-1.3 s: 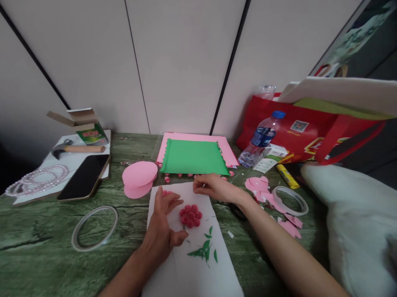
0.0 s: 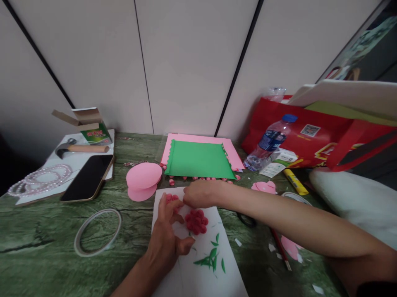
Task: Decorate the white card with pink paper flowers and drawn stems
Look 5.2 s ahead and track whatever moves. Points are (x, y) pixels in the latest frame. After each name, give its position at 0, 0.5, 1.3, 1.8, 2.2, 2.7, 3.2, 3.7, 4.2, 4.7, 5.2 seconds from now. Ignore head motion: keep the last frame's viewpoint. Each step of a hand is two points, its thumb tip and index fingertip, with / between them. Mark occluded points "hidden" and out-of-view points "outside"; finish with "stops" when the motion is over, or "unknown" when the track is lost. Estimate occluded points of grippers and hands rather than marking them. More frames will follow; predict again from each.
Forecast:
left hand: (192, 234)/(173, 194) (189, 231)/(169, 193) (186, 227)/(164, 190) (188, 228)/(170, 189) (187, 227)/(165, 190) (187, 230)/(179, 202) (187, 227)/(175, 193) (188, 228)/(177, 193) (190, 228)/(181, 197) (189, 228)/(180, 195) (188, 230)/(176, 193)
right hand: (191, 203)/(191, 205) (194, 206)/(192, 202) (195, 211)/(194, 206) (198, 201)/(193, 204) (207, 205)/(195, 209) (204, 204)/(196, 209) (199, 206)/(196, 208) (196, 208)/(194, 208) (199, 196)/(199, 201) (215, 182)/(210, 184) (202, 191)/(201, 192)

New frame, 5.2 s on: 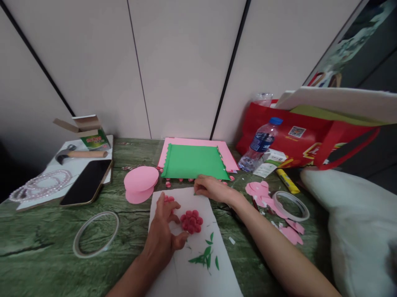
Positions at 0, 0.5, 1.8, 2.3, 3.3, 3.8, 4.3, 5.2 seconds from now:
left hand: (183, 229)/(172, 194) (182, 229)/(166, 192) (186, 229)/(177, 197) (184, 229)/(177, 196) (176, 215)/(162, 189) (176, 211)/(152, 185) (186, 228)/(180, 215) (192, 259)/(180, 223)
right hand: (197, 192)/(196, 193) (194, 203)/(191, 207) (191, 208)/(190, 207) (191, 209)/(189, 208) (192, 187)/(193, 194) unknown

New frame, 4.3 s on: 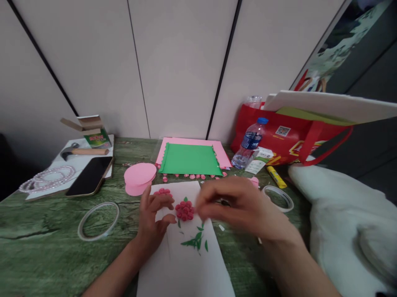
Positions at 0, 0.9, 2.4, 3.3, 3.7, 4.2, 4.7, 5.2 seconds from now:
small green paper leaf: (203, 224) (203, 224) (203, 224) (203, 224) (204, 222) (205, 219) (207, 216) (189, 209)
left hand: (178, 211)/(173, 202) (181, 232)/(173, 208) (168, 202)/(162, 186) (168, 203)/(162, 186) (167, 203)/(166, 190) (167, 203)/(171, 199) (169, 202)/(172, 202) (183, 208)/(161, 182)

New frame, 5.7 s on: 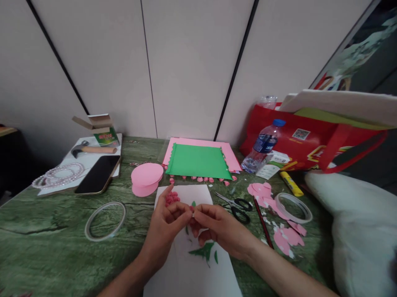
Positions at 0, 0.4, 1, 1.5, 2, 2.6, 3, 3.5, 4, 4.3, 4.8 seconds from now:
small green paper leaf: (192, 214) (194, 218) (208, 216) (205, 220) hidden hidden hidden hidden hidden hidden hidden
left hand: (193, 211)/(172, 184) (195, 213)/(177, 189) (183, 203)/(168, 182) (177, 202)/(164, 187) (178, 203)/(164, 188) (179, 204)/(165, 188) (178, 203)/(165, 189) stops
right hand: (193, 212)/(193, 223) (203, 224)/(198, 220) (214, 218)/(208, 217) (209, 221)/(207, 224) (208, 221)/(206, 225) (206, 219)/(206, 226) (204, 219)/(208, 226) (213, 229)/(211, 231) (212, 224)/(206, 225) (206, 222)/(204, 223) (204, 220)/(204, 221)

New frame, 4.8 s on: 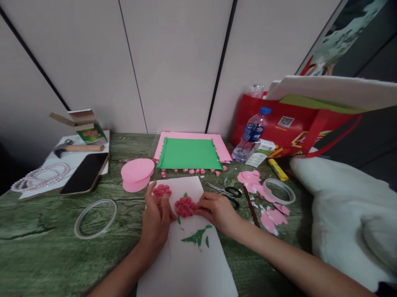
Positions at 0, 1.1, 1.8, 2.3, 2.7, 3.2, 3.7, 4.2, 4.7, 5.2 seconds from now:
right hand: (195, 210)/(195, 212) (194, 210)/(197, 211) (199, 216)/(198, 217) (198, 213)/(198, 216) (199, 211)/(196, 215) (199, 218)/(195, 217) (198, 215)/(193, 215) (198, 214)/(194, 214) stops

